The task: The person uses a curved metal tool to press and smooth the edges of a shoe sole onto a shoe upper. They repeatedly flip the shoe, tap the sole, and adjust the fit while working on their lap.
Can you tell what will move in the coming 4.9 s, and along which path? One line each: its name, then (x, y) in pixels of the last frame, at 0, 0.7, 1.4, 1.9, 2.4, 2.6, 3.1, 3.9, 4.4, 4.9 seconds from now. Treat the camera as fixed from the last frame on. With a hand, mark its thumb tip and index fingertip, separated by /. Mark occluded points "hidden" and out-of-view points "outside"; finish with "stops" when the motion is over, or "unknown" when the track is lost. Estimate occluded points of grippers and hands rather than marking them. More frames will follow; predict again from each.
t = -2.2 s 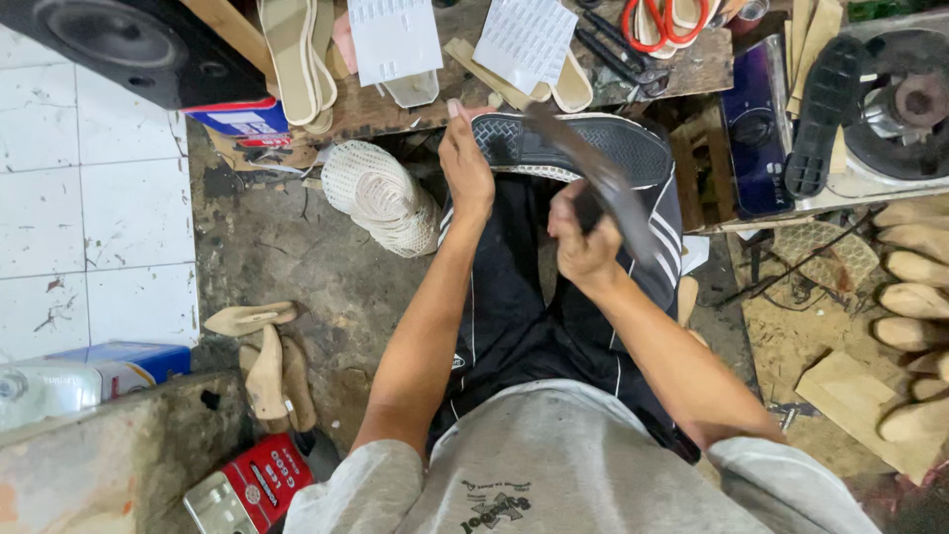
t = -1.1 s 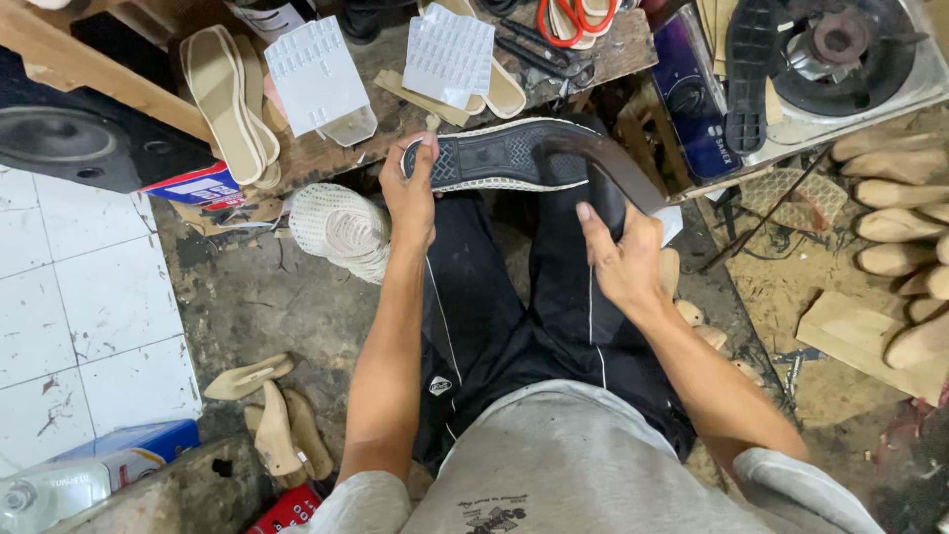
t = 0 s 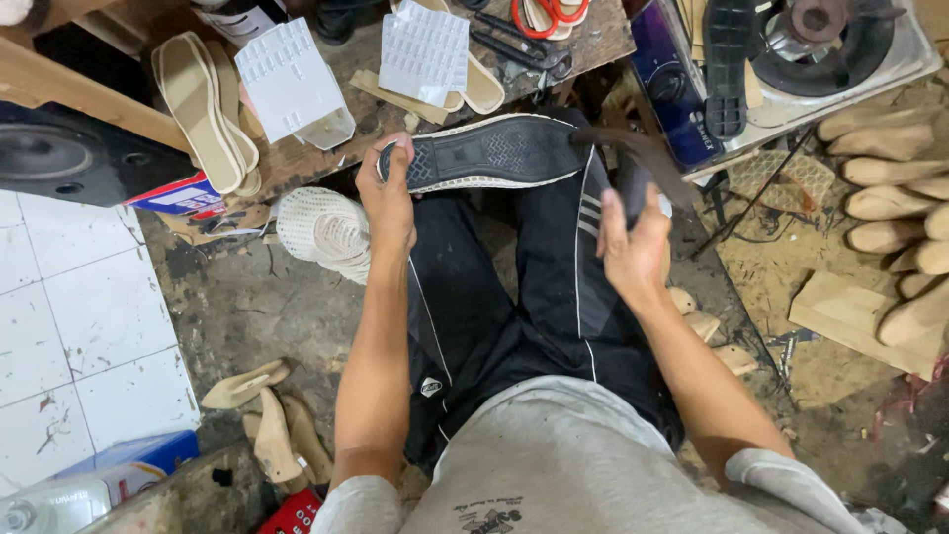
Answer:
white mesh shoe with black sole on a wooden last: (486, 153) (494, 151) (505, 149) (503, 146) (493, 150) (498, 147) (505, 161) (466, 172) (501, 190) (506, 250)
curved metal cobbler's hammer with black handle: (633, 166) (610, 161) (571, 182) (454, 182) (516, 164) (487, 161) (548, 260) (594, 377) (594, 377) (638, 392)
left hand: (399, 144)/(405, 137) (413, 136)/(417, 131) (386, 137)/(421, 134) (380, 141)/(415, 130) (378, 147)/(416, 137) (378, 145)/(412, 135) (381, 152)/(418, 144) (353, 159)/(412, 140) (481, 215)/(491, 189) (501, 260)/(514, 246)
right hand: (612, 191)/(620, 201) (577, 197)/(580, 193) (565, 207)/(553, 190) (471, 209)/(478, 183) (509, 177)/(507, 185) (498, 207)/(505, 201) (566, 274)/(563, 253) (506, 219)/(497, 140) (586, 195)/(577, 148) (651, 404)/(631, 384)

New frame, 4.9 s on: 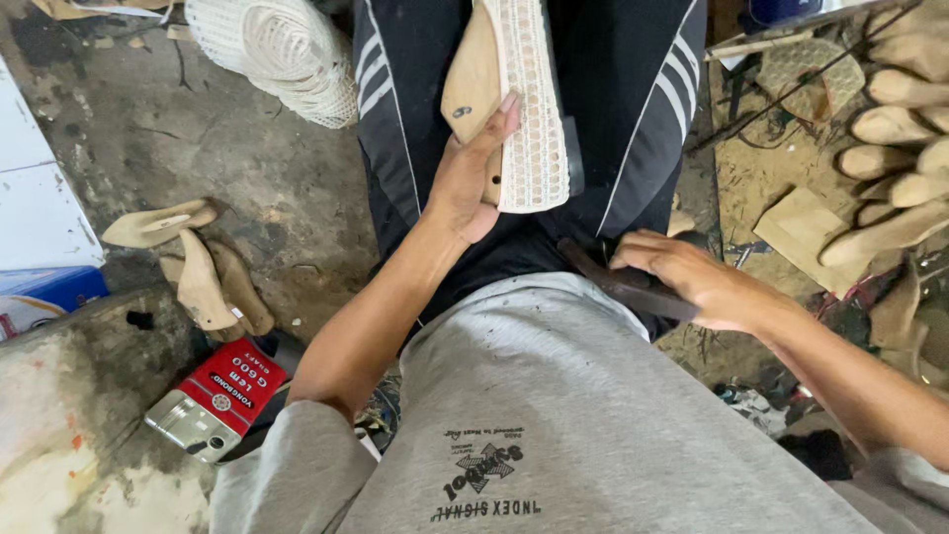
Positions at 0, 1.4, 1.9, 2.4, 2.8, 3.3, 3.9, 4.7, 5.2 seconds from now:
white mesh shoe with black sole on a wooden last: (515, 96) (534, 157) (531, 147) (532, 142) (530, 154) (529, 141) (540, 137) stops
curved metal cobbler's hammer with black handle: (630, 286) (669, 205) (670, 200) (669, 194) (671, 202) (667, 209) (676, 222) (667, 183) (672, 159)
left hand: (508, 108)/(523, 94) (528, 174)/(548, 172) (525, 150)/(543, 149) (520, 156)/(535, 149) (518, 181)/(537, 176) (520, 168)/(543, 162) (530, 186)/(539, 171) (538, 198)/(546, 185) (535, 193)/(545, 180)
right hand: (636, 300)/(621, 277) (624, 223)/(610, 220) (640, 205)/(617, 201) (623, 205)/(608, 202) (636, 212)/(611, 209) (633, 212)/(608, 206) (639, 216)/(620, 209) (622, 188)/(611, 179) (614, 170)/(604, 162)

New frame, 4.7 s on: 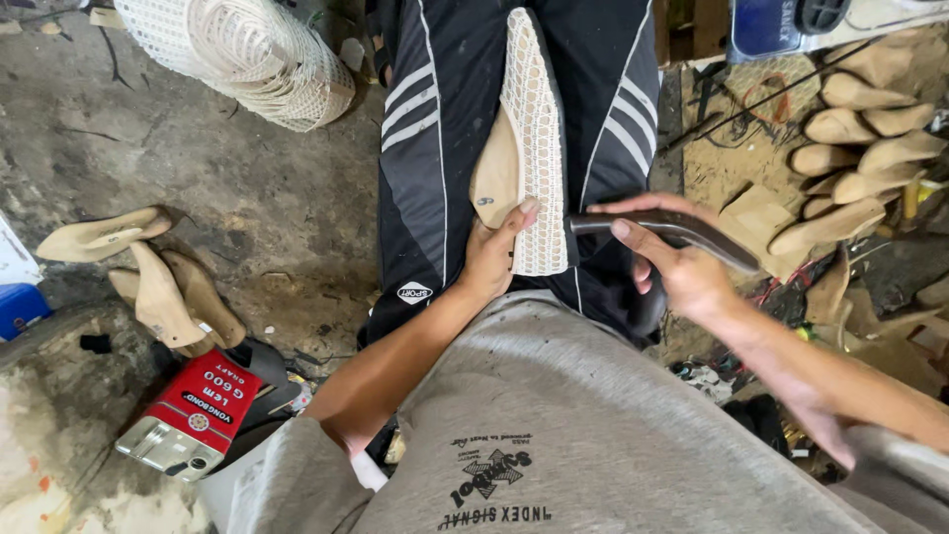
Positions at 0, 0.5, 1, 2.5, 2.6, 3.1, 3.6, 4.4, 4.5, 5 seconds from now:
white mesh shoe with black sole on a wooden last: (526, 151) (524, 146) (523, 152) (540, 159) (539, 160) (511, 138) (482, 69) (626, 95) (591, 163) (508, 186)
curved metal cobbler's hammer with black handle: (660, 233) (667, 214) (660, 241) (667, 151) (665, 145) (687, 92) (601, 305) (601, 305) (601, 305) (601, 291)
left hand: (521, 212)/(528, 195) (519, 207)/(527, 191) (519, 213)/(524, 195) (538, 223)/(541, 200) (538, 223)/(541, 199) (511, 190)/(515, 172) (474, 71)/(482, 44) (506, 38)/outside (545, 97)/outside (507, 81)/(533, 69)
right hand: (613, 227)/(602, 214) (607, 209)/(595, 197) (608, 223)/(605, 206) (619, 143)/(615, 125) (608, 142)/(606, 121) (598, 102)/(590, 88) (607, 215)/(613, 145) (623, 171)/outside (618, 182)/(670, 1) (588, 302)/(558, 287)

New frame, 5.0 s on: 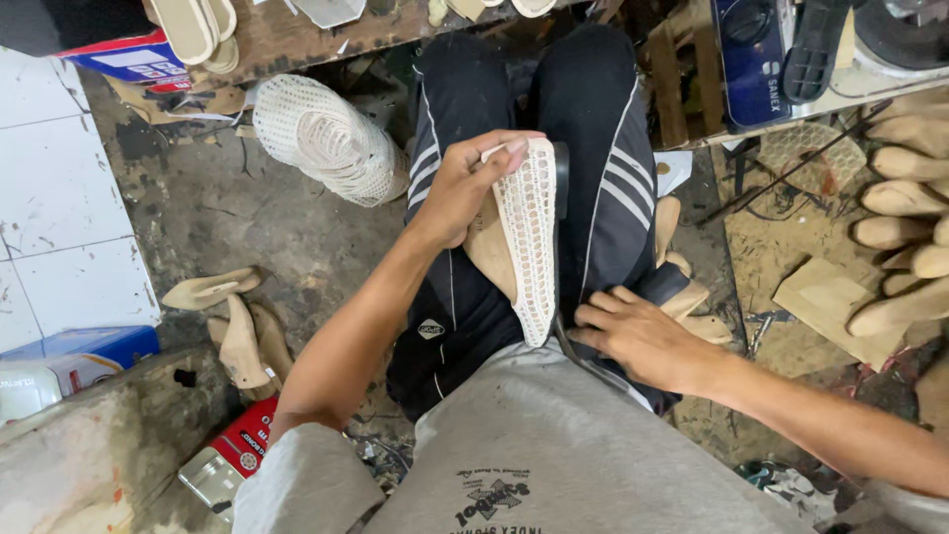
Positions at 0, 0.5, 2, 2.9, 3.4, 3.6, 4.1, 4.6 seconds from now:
white mesh shoe with black sole on a wooden last: (522, 237) (509, 247) (510, 248) (515, 245) (509, 258) (486, 231) (537, 91) (546, 86)
curved metal cobbler's hammer with black handle: (615, 338) (679, 169) (623, 131) (627, 123) (632, 184) (600, 313) (602, 141) (481, 120)
left hand: (517, 151)/(541, 142) (531, 152)/(566, 163) (529, 157)/(549, 171) (538, 172)/(566, 174) (521, 214)/(539, 165) (491, 230)/(489, 133) (481, 131)/(437, 36) (494, 120)/(441, 44)
right hand: (611, 356)/(580, 340) (645, 199)/(640, 186) (588, 157)/(567, 156) (603, 161)/(581, 167) (593, 183)/(576, 171) (568, 323)/(577, 282) (579, 202)/(586, 141) (483, 140)/(498, 129)

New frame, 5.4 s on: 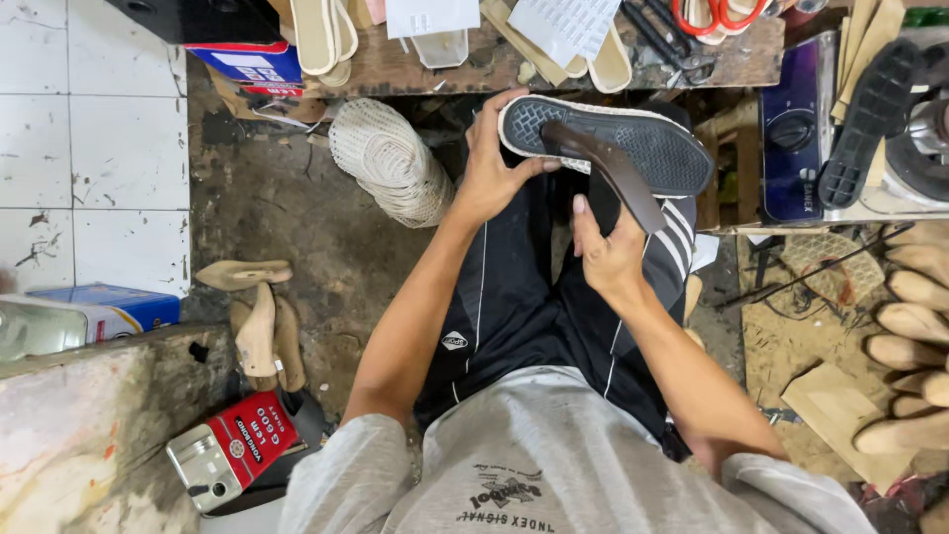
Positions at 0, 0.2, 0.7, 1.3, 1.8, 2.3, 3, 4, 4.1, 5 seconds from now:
white mesh shoe with black sole on a wooden last: (605, 145) (607, 146) (590, 129) (587, 130) (578, 135) (574, 134) (577, 135) (586, 178) (605, 183) (662, 157)
curved metal cobbler's hammer with black handle: (605, 175) (609, 177) (645, 147) (683, 166) (793, 213) (734, 167) (825, 203) (638, 392) stops
left hand: (550, 157)/(519, 95) (533, 119)/(522, 92) (508, 109)/(504, 88) (502, 112)/(500, 92) (491, 113)/(491, 94) (487, 112)/(487, 93) (493, 114)/(491, 95) (483, 168)/(548, 135) (548, 239)/(575, 134) (573, 193)/(543, 120)
right hand: (576, 200)/(580, 205) (586, 201)/(590, 185) (606, 195)/(612, 180) (636, 203)/(634, 202) (681, 214)/(665, 211) (685, 216)/(675, 227) (732, 220)/(705, 238) (615, 232)/(655, 168) (614, 222)/(647, 152) (704, 190)/(752, 144)

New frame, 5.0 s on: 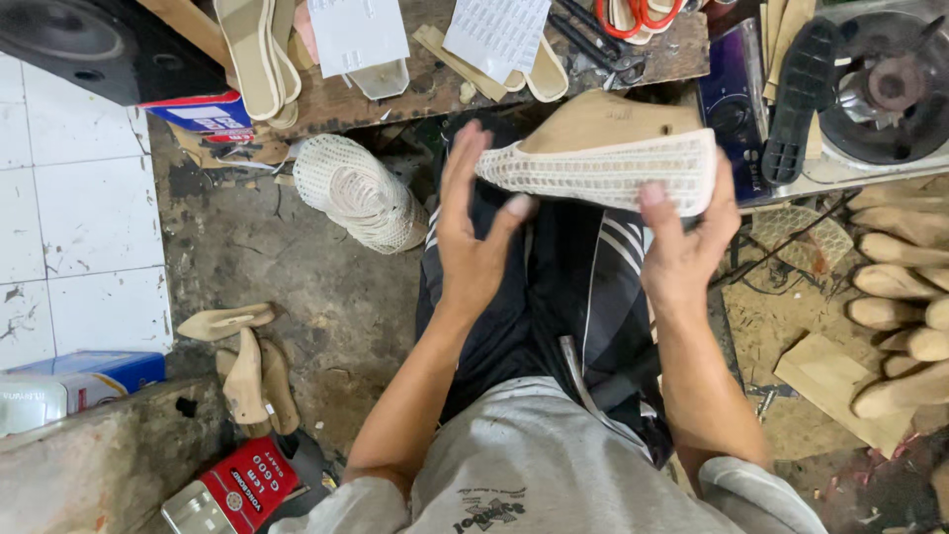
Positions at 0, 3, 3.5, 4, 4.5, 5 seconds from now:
right hand: (643, 186)/(684, 136) (583, 171)/(579, 155) (572, 168)/(568, 153) (567, 174)/(560, 161) (574, 177)/(568, 164) (572, 166)/(577, 131)

